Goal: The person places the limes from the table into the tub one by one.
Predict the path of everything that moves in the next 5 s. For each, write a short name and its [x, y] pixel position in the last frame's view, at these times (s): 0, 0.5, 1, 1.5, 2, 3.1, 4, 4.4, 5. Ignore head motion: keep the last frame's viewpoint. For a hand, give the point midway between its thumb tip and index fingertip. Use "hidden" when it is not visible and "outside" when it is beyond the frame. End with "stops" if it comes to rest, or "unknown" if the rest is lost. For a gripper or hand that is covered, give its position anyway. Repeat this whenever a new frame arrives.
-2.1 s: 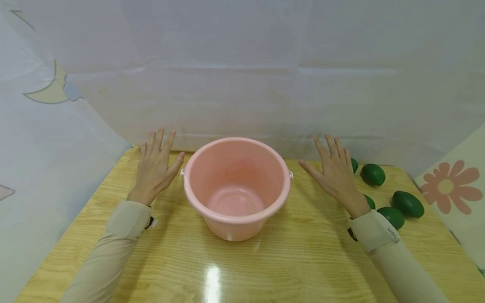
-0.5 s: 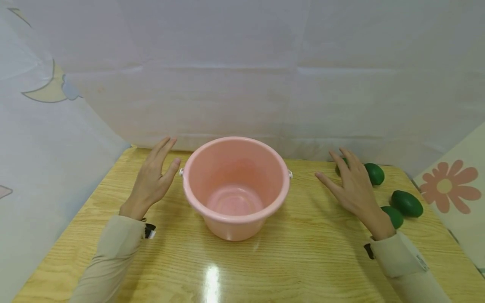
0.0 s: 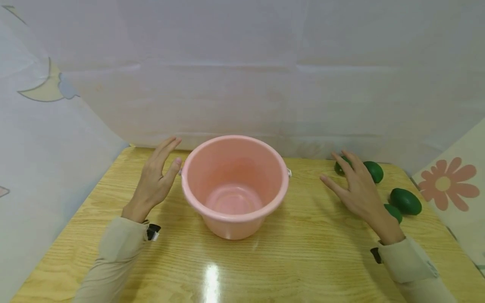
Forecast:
green lime: [357, 199] [357, 199] [357, 199] [357, 199] [357, 199] [357, 199] [355, 200] [354, 199] [347, 193]
left hand: [184, 149] [190, 152] [197, 157] [202, 162] [203, 166] unknown
right hand: [334, 166] [340, 171] [348, 176] [352, 180] [355, 183] [354, 192] [356, 199] [355, 200] [349, 194]

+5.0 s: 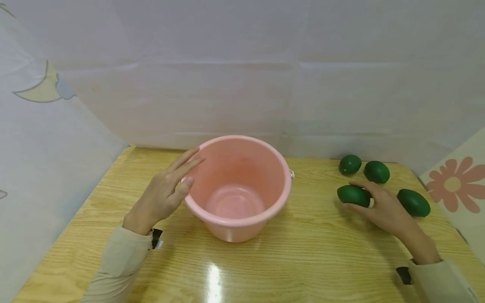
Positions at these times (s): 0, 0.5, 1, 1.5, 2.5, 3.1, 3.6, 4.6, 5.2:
green lime: [354, 197] [345, 193] [336, 189] [331, 187] [321, 177] [314, 173] [302, 168] [281, 167] [266, 169]
right hand: [355, 195] [345, 192] [336, 189] [331, 187] [320, 177] [315, 173] [303, 170] [281, 169] [265, 173]

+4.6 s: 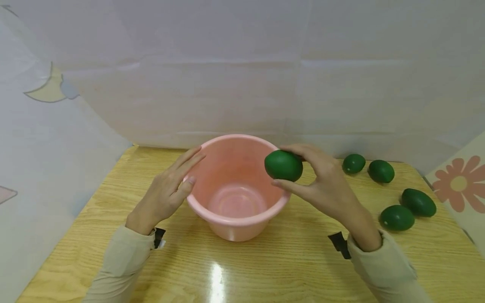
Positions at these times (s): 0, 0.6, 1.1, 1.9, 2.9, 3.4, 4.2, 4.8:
green lime: [283, 166] [268, 169] [259, 172] [254, 174] [251, 180] [251, 183] [239, 185] [239, 185]
right hand: [284, 169] [268, 173] [259, 178] [252, 180] [249, 186] [250, 188] [249, 186] [247, 181]

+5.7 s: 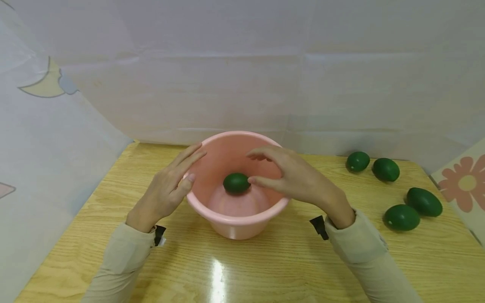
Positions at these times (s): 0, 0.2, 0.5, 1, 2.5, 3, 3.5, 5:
right hand: [254, 171] [258, 170] [269, 167] [287, 164] [325, 174] [339, 179] [356, 183] [395, 196]

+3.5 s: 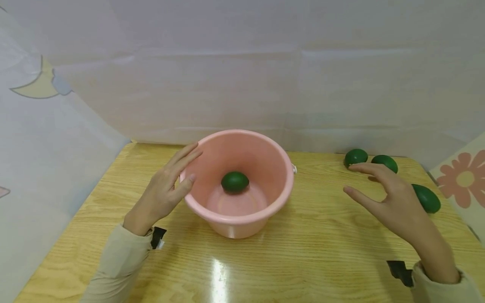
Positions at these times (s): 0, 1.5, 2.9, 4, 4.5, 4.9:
right hand: [353, 181] [393, 193] [398, 200] [399, 213] [398, 213] [393, 216]

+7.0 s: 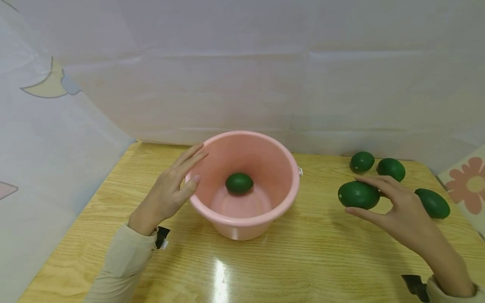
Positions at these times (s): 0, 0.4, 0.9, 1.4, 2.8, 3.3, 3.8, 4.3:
green lime: [359, 195] [351, 189] [344, 180] [335, 172] [304, 165] [289, 166] [275, 169] [267, 168]
right hand: [359, 195] [350, 190] [343, 183] [335, 177] [304, 170] [288, 172] [274, 174] [264, 174]

